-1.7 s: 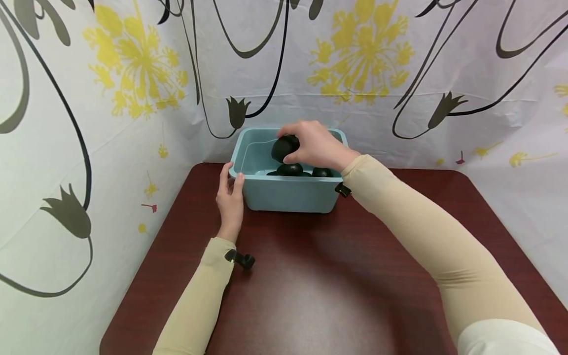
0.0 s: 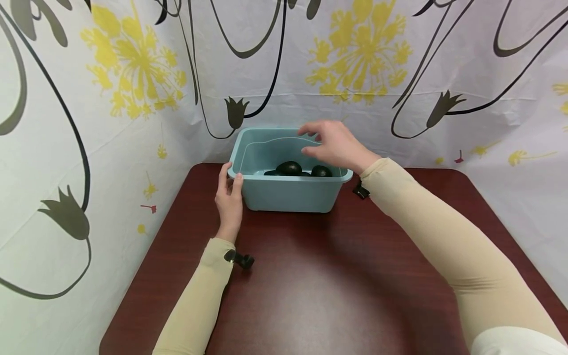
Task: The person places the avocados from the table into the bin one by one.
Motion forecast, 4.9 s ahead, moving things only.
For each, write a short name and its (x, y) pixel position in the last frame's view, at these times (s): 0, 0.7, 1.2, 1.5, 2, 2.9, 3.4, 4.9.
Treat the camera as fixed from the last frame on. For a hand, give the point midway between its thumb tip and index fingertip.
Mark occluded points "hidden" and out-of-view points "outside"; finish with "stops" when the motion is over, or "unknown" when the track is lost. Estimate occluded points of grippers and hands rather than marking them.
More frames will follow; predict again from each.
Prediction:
right hand: (305, 144) (333, 139) (356, 136) (365, 142) (372, 157) (377, 180) (379, 179) (370, 179)

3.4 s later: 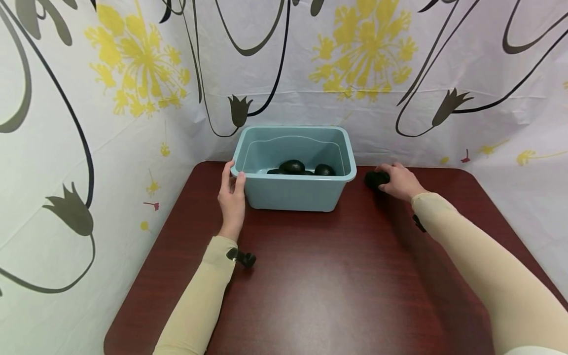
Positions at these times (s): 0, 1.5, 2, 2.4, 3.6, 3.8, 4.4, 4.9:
dark green avocado: (377, 180) (372, 180) (372, 181) (374, 179) (378, 172) (379, 170) (386, 160) (382, 148)
right hand: (383, 179) (375, 178) (375, 179) (377, 176) (379, 171) (381, 168) (388, 158) (384, 146)

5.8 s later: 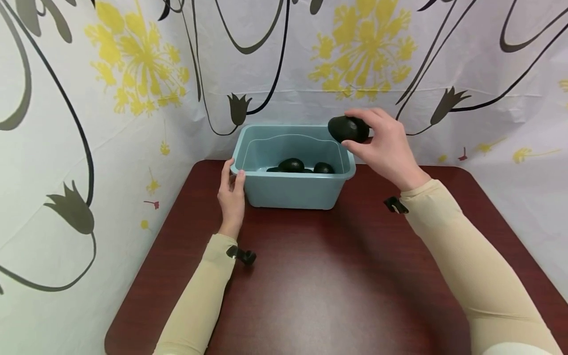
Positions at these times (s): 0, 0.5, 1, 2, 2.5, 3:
dark green avocado: (349, 129) (337, 124) (325, 123) (299, 128) (292, 138) (286, 160)
right hand: (350, 128) (338, 122) (324, 121) (299, 127) (292, 139) (295, 142)

